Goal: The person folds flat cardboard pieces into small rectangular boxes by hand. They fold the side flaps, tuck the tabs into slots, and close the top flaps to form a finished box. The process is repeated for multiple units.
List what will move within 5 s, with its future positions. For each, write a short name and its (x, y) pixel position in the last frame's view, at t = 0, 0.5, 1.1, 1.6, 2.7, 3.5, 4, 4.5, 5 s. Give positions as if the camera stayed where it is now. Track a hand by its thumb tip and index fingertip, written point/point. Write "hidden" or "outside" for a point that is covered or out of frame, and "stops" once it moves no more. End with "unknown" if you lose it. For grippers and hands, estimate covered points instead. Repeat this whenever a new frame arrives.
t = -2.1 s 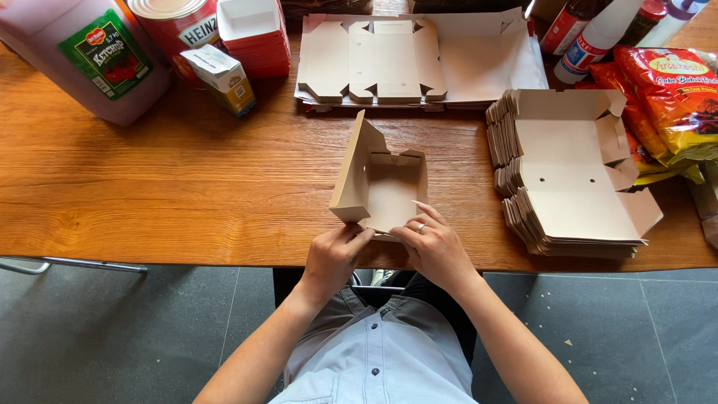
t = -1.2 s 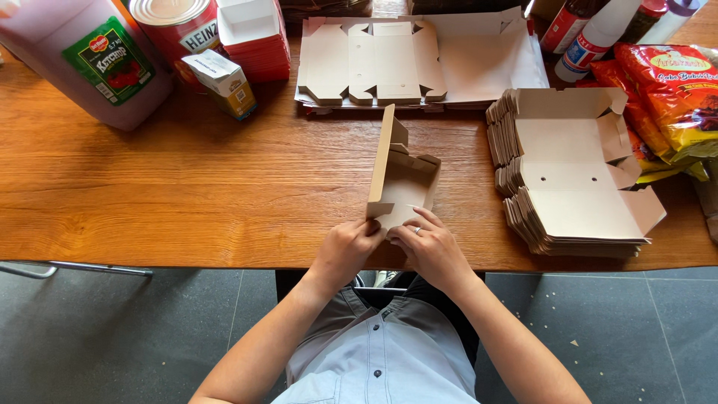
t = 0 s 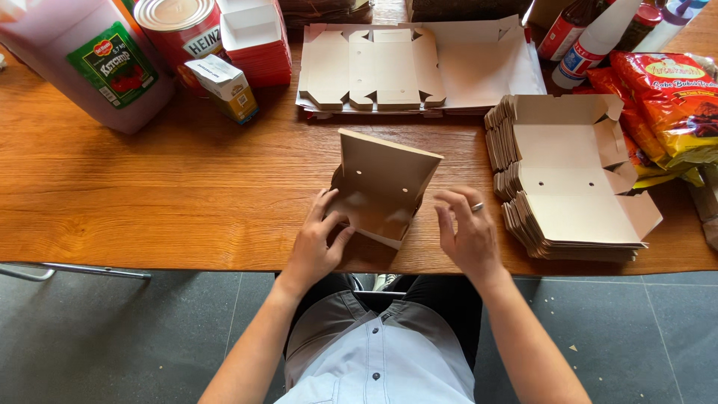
small brown cardboard box: (381, 193) (371, 189) (359, 183) (350, 190) (347, 202) (367, 209) (378, 216) stops
left hand: (354, 229)/(347, 221) (387, 255)/(378, 226) (387, 226)/(384, 227) (363, 247)/(357, 238) (324, 195)/(295, 160) (311, 199)/(329, 176) (319, 208)/(330, 182) (334, 220)/(337, 191) (336, 249)/(332, 202)
right hand: (436, 207)/(435, 197) (424, 193)/(410, 198) (406, 215)/(403, 222) (380, 231)/(386, 238) (387, 236)/(391, 240) (425, 207)/(415, 181) (434, 202)/(418, 181) (435, 216)/(419, 187) (436, 237)/(414, 194)

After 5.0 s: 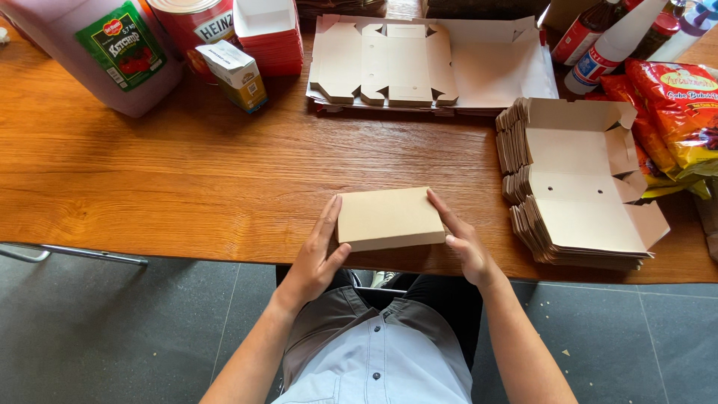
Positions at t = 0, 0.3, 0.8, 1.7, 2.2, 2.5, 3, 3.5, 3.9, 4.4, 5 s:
small brown cardboard box: (390, 219) (391, 217) (395, 211) (403, 206) (420, 208) (420, 207) (426, 209) (423, 216) (415, 221) stops
left hand: (348, 249)/(344, 200) (358, 239)/(342, 199) (343, 225)/(349, 194) (384, 244)/(362, 216) (392, 255)/(373, 227) (385, 253)/(373, 227) (408, 266)/(370, 186) (398, 264)/(374, 194) (400, 261)/(385, 209) (400, 263)/(385, 209) (405, 261)/(384, 207)
right hand: (448, 241)/(427, 196) (445, 228)/(433, 191) (449, 212)/(434, 184) (404, 234)/(406, 202) (396, 228)/(381, 196) (407, 223)/(375, 210) (406, 229)/(377, 219) (426, 217)/(394, 220) (435, 219)/(404, 227) (433, 223)/(405, 232) (430, 251)/(395, 228)

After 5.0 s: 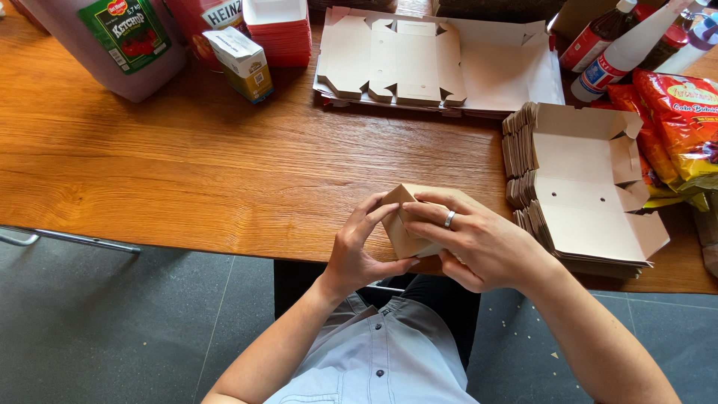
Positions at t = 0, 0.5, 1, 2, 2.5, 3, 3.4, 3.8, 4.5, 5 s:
small brown cardboard box: (427, 220) (430, 215) (429, 213) (421, 205) (396, 196) (382, 193) (384, 190) (372, 185) (376, 183) (368, 181)
left hand: (415, 260)/(397, 205) (411, 257)/(389, 209) (407, 259)/(379, 208) (396, 252)/(368, 202) (360, 242)/(360, 184) (369, 211)/(373, 188) (345, 201)/(371, 183) (382, 243)/(367, 231) (361, 228)/(355, 229) (370, 231)/(360, 209)
right hand: (443, 251)/(409, 227) (425, 244)/(403, 208) (410, 248)/(401, 203) (403, 257)/(403, 199) (443, 226)/(445, 188) (412, 235)/(428, 196) (418, 219)/(412, 193) (404, 219)/(401, 199) (391, 214)/(359, 216) (392, 215)/(378, 214)

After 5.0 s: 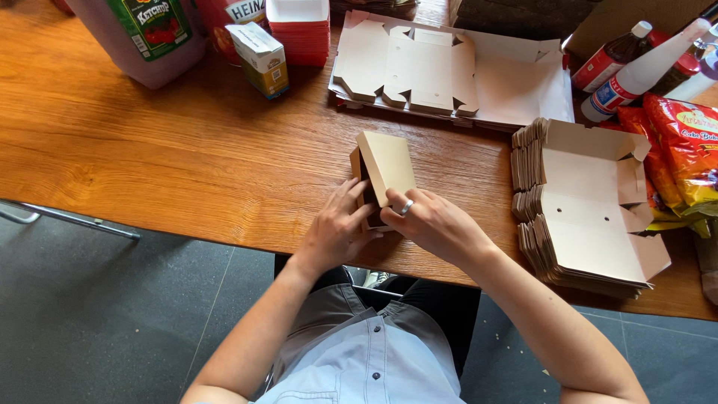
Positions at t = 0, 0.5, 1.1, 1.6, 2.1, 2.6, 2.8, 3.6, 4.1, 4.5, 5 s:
small brown cardboard box: (383, 181) (384, 174) (385, 178) (387, 181) (392, 192) (396, 192) stops
left hand: (381, 231)/(372, 208) (381, 218)/(373, 215) (388, 225)/(380, 223) (408, 241)/(403, 240) (361, 180)/(335, 155) (358, 184)/(356, 162) (362, 194)/(352, 144) (360, 203)/(362, 175) (365, 204)/(360, 171) (363, 207)/(353, 174) (360, 210)/(358, 182)
right hand: (404, 216)/(391, 214) (413, 210)/(404, 210) (411, 215)/(398, 215) (415, 209)/(410, 205) (423, 216)/(423, 215) (426, 209)/(451, 197) (429, 210)/(438, 188) (440, 222)/(438, 186) (427, 217)/(427, 193) (431, 216)/(431, 191) (434, 214)/(429, 196)

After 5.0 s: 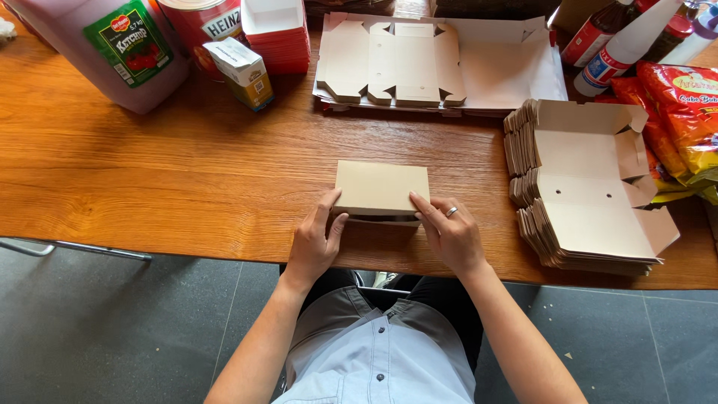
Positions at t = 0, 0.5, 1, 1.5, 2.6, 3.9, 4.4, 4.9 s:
small brown cardboard box: (381, 192) (378, 193) (384, 193) (397, 192) (398, 191) (386, 197) (382, 194) (382, 190)
left hand: (345, 216)/(339, 189) (342, 214)/(336, 187) (349, 221)/(344, 192) (361, 232)/(361, 207) (383, 239)/(373, 213) (392, 222)/(381, 181) (425, 235)/(406, 182) (416, 229)/(417, 184)
right hand: (420, 213)/(412, 195) (419, 215)/(411, 197) (409, 217)/(415, 196) (368, 224)/(365, 205) (389, 219)/(376, 201) (429, 225)/(419, 205) (417, 235)/(415, 209) (416, 232)/(414, 209)

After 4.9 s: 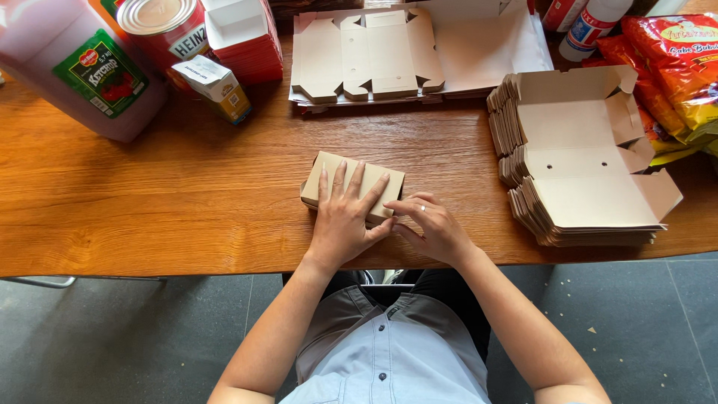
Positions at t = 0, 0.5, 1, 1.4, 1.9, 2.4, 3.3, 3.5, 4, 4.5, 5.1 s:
left hand: (393, 223)/(388, 177) (391, 223)/(390, 181) (365, 204)/(356, 173) (333, 193)/(297, 161) (326, 198)/(307, 163) (342, 200)/(318, 165) (357, 214)/(316, 166) (357, 213)/(314, 169) (357, 214)/(311, 173) (352, 214)/(305, 170) (350, 213)/(303, 169)
right hand: (394, 226)/(387, 203) (391, 223)/(385, 209) (386, 221)/(388, 191) (394, 205)/(403, 169) (394, 195)/(403, 163) (386, 203)/(395, 168) (401, 207)/(389, 180) (404, 204)/(392, 177) (396, 204)/(390, 195) (395, 206)/(390, 198) (388, 207)/(394, 204)

